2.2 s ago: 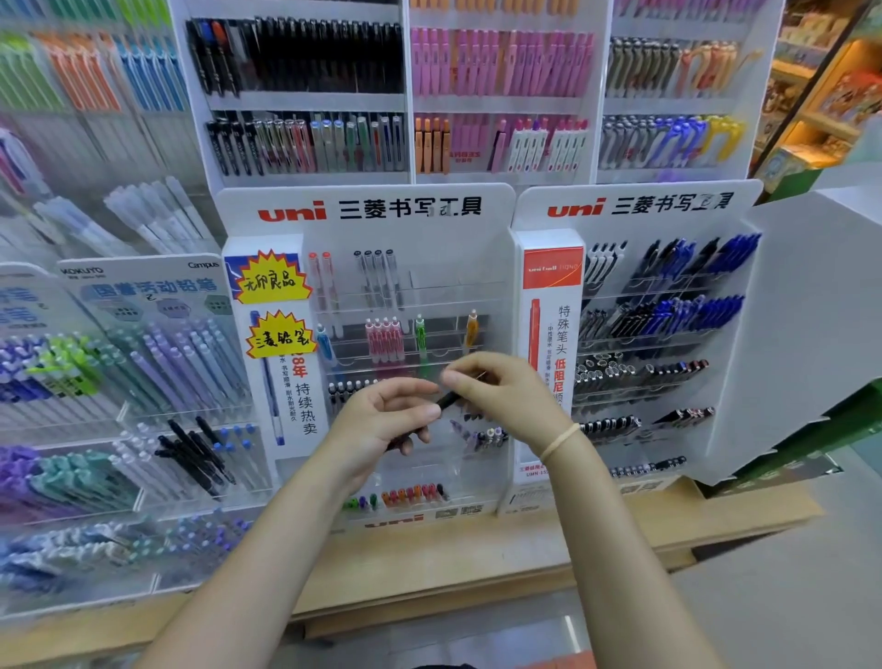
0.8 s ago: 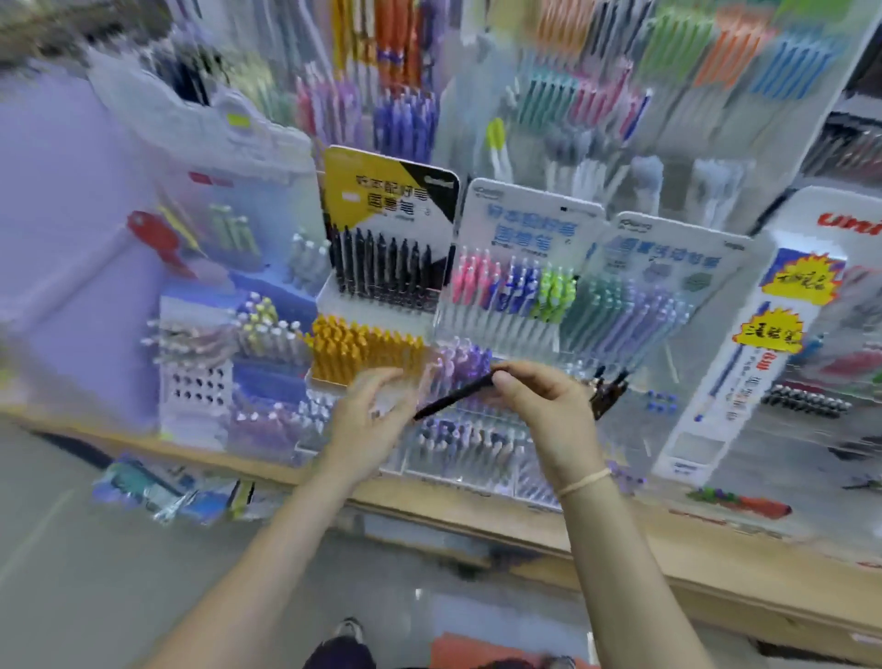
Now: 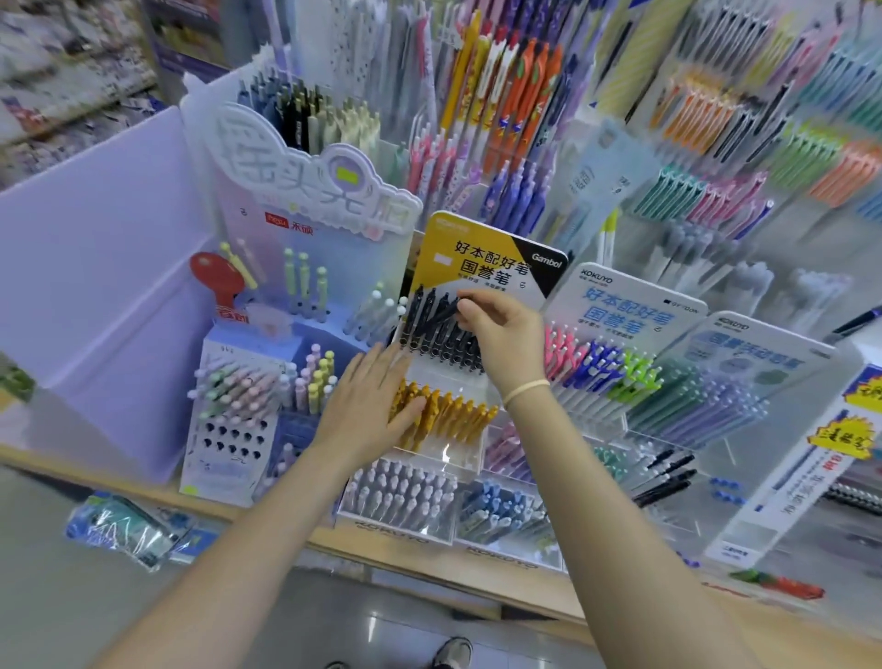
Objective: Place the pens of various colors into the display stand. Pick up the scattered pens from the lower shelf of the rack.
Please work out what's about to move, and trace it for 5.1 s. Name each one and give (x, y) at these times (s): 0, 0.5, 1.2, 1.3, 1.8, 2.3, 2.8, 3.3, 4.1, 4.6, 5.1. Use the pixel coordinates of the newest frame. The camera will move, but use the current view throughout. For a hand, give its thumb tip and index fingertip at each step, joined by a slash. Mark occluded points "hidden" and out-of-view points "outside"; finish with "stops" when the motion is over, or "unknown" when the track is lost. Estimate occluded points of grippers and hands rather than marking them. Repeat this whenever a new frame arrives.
black pen: (441, 319) (419, 317) (402, 324) (403, 321) (402, 323) (415, 328) hidden hidden hidden hidden hidden
left hand: (423, 394)/(407, 349) (418, 392)/(403, 352) (412, 386)/(402, 352) (410, 388)/(401, 353) (406, 390)/(400, 354) (537, 449)/(524, 417) outside (713, 663)/(702, 613) (741, 648)/(743, 601) (737, 659)/(752, 616) (743, 661)/(750, 621)
right hand: (467, 305)/(461, 294) (436, 289)/(428, 284) (415, 303)/(412, 299) (414, 306)/(414, 300) (413, 303)/(418, 296) (597, 491)/(595, 475) outside outside (749, 655)/(768, 643) (746, 652)/(773, 647) (754, 659)/(771, 652)

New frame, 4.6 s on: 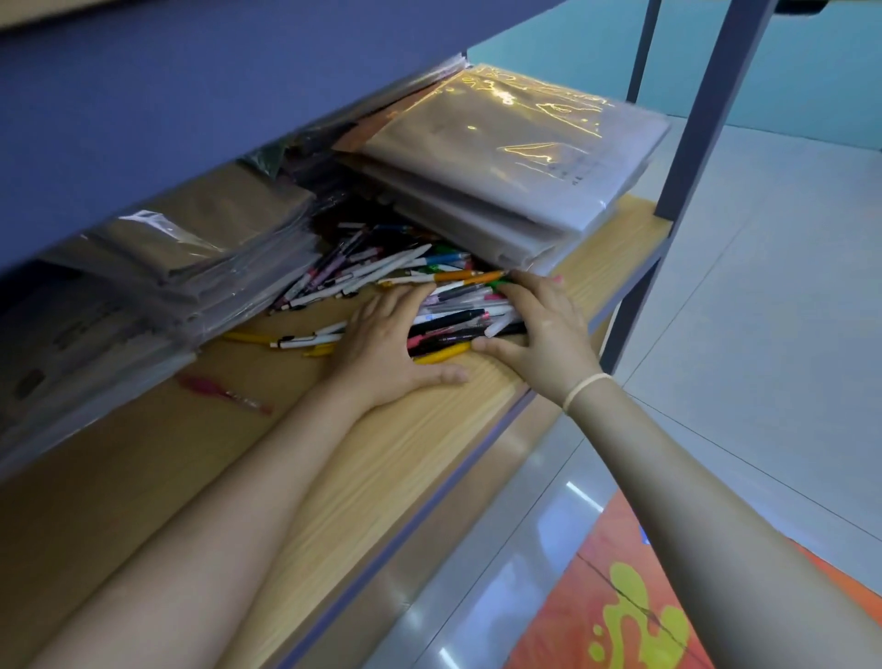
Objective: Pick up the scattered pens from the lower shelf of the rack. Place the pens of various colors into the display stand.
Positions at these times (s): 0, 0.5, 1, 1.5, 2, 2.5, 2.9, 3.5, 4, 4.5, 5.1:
bunch of assorted pens: (444, 317) (459, 312) (461, 302) (435, 296) (406, 369) (537, 452) (651, 499) hidden hidden hidden hidden
clear pen with pink cap: hidden hidden hidden (544, 258) (543, 292) (664, 307) (764, 367) hidden hidden hidden hidden
clear pen with gray cap: hidden hidden hidden hidden hidden (532, 494) (631, 555) hidden hidden hidden hidden
orange and white pen: hidden hidden hidden hidden (457, 334) (577, 387) (667, 434) hidden hidden hidden hidden
left hand: (467, 372)/(432, 281) (483, 359)/(439, 291) (481, 343)/(447, 294) (463, 328)/(423, 275) (473, 369)/(422, 382) (599, 465)/(569, 467) (713, 525)/(669, 522) unknown
right hand: (472, 340)/(496, 283) (496, 335)/(502, 292) (550, 306)/(540, 274) (562, 284)/(554, 289) (533, 308)/(516, 340) (627, 334)/(615, 343) (707, 398)/(707, 399) unknown

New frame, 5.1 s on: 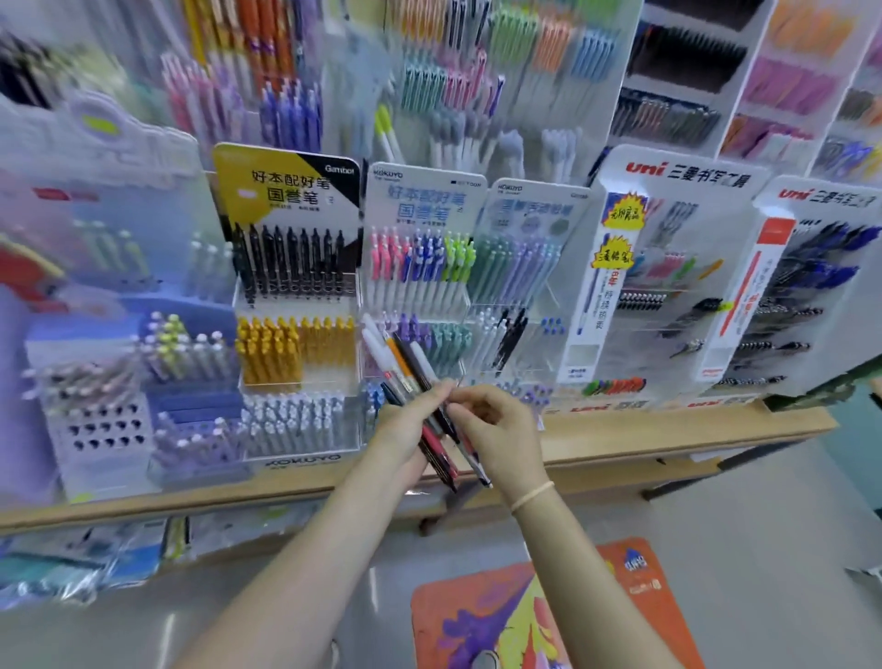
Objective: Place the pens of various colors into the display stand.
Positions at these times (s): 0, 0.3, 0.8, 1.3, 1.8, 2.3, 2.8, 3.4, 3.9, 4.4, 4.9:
bunch of assorted pens: (418, 400) (411, 387) (484, 379) (502, 397) (528, 462) (474, 410) (490, 418) (546, 444) (591, 430) (596, 423) (492, 396)
clear pen with pink cap: (441, 397) (454, 394) (490, 408) (525, 422) (541, 488) hidden hidden (567, 462) (667, 391) (616, 422) (523, 417)
orange and white pen: (404, 366) (388, 351) (465, 345) (498, 360) hidden hidden hidden hidden hidden hidden hidden
left hand: (453, 389)/(453, 391) (438, 366)/(442, 371) (521, 359)/(519, 364) (536, 397)/(531, 397) (573, 477)/(568, 476) (505, 382)/(507, 381) (522, 396)/(530, 398) (581, 459)/(579, 455) (619, 410)/(615, 417) (636, 413)/(617, 415) (537, 404)/(522, 396)
right hand: (453, 408)/(451, 400) (484, 393)/(465, 404) (534, 384)/(533, 403) (541, 376)/(529, 373) (523, 372)/(515, 377) (528, 382)/(514, 363) (548, 390)/(521, 384) (588, 401)/(585, 412) (663, 414)/(677, 417) (629, 428)/(624, 443) (537, 363)/(524, 370)

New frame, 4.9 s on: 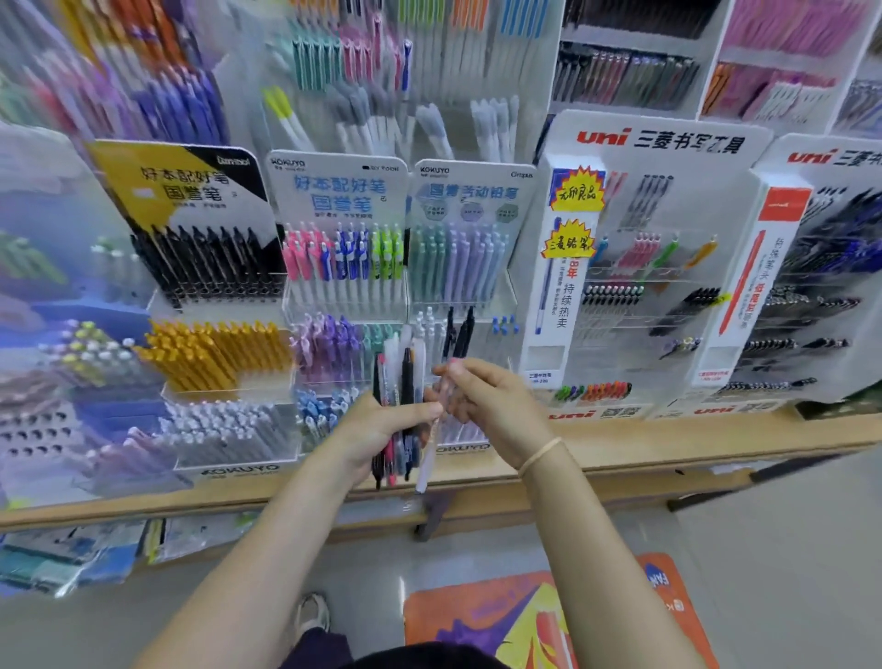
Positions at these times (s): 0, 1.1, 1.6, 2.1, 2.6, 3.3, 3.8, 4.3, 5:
bunch of assorted pens: (398, 407) (600, 228) (588, 233) (587, 234) (593, 231) (612, 250) (603, 251) (597, 238) (601, 246)
clear pen with pink cap: (434, 432) (740, 121) (706, 122) (622, 186) (611, 198) (617, 194) stops
clear pen with gray cap: hidden hidden hidden hidden hidden (631, 252) (668, 226) (647, 255) (642, 278)
left hand: (447, 417)/(439, 407) (639, 201)/(620, 222) (616, 220)/(613, 232) (621, 219)/(613, 227) (623, 222)/(629, 232) (648, 251)/(643, 247) (645, 239)/(636, 246) (630, 231)/(627, 229) (634, 239)/(631, 239)
right hand: (451, 370)/(439, 377) (763, 107)/(781, 92) (727, 102)/(740, 90) (625, 172)/(624, 170) (617, 183)/(616, 181) (650, 197)/(639, 225) (705, 198)/(704, 202) (647, 234)/(636, 234) (646, 244)/(645, 233)

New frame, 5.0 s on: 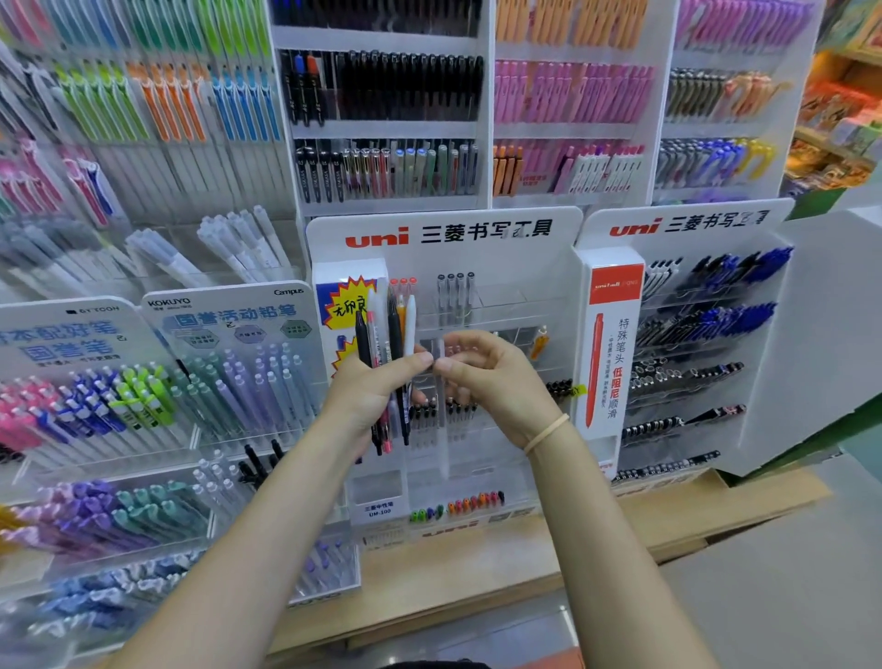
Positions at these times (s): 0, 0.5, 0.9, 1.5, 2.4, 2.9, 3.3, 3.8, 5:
bunch of assorted pens: (387, 370) (419, 343) (422, 328) (421, 323) (457, 365) (445, 433) (359, 500) outside (448, 468)
clear pen with gray cap: (442, 403) (549, 227) (487, 277) (478, 287) (478, 294) stops
white pen with black tip: (409, 331) (441, 306) (440, 291) (437, 286) (485, 350) (519, 396) (433, 497) outside (517, 379)
orange and white pen: (401, 328) (432, 304) (432, 292) (429, 287) (481, 344) (460, 410) (377, 456) (258, 629) (459, 432)
left hand: (427, 356)/(424, 356) (456, 325)/(452, 340) (457, 307)/(455, 325) (456, 300)/(450, 314) (504, 364)/(494, 364) (488, 424)/(483, 425) (407, 472)/(407, 474) outside/(306, 640) (485, 443)/(481, 449)
right hand: (436, 364)/(440, 347) (552, 224)/(561, 208) (486, 268)/(488, 255) (475, 268)/(475, 259) (481, 307)/(487, 323) (544, 348)/(548, 365) (434, 497)/(436, 491) (311, 619)/(308, 617) (534, 360)/(532, 351)

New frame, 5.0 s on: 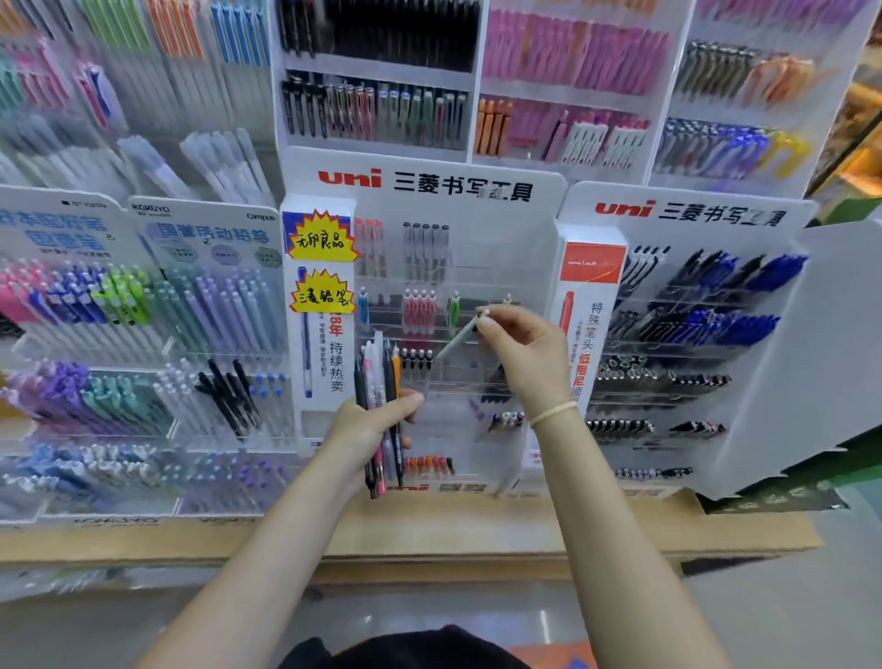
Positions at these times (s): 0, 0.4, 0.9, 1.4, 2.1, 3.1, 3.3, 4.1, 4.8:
bunch of assorted pens: (379, 411) (374, 402) (356, 419) (337, 454) (270, 437) (333, 400) (353, 384) (447, 346) (448, 372)
white pen with black tip: (460, 337) (438, 364) (434, 366) (434, 366) (434, 366) hidden hidden hidden hidden
orange and white pen: (397, 379) (392, 375) (380, 393) (370, 435) (362, 411) (427, 420) (467, 402) (543, 286) (509, 318)
left hand: (420, 394)/(417, 400) (414, 389)/(408, 395) (401, 417)/(392, 421) (375, 471)/(379, 461) (317, 415)/(324, 422) (379, 393)/(380, 392) (397, 382)/(397, 382) (489, 339)/(486, 342) (497, 378)/(482, 378)
right hand: (483, 322)/(481, 312) (439, 354)/(439, 348) (441, 352)/(445, 343) (377, 397)/(384, 414) (407, 393)/(405, 398) (412, 386)/(413, 357) (445, 356)/(445, 337) (565, 267)/(562, 246) (511, 309)/(507, 320)

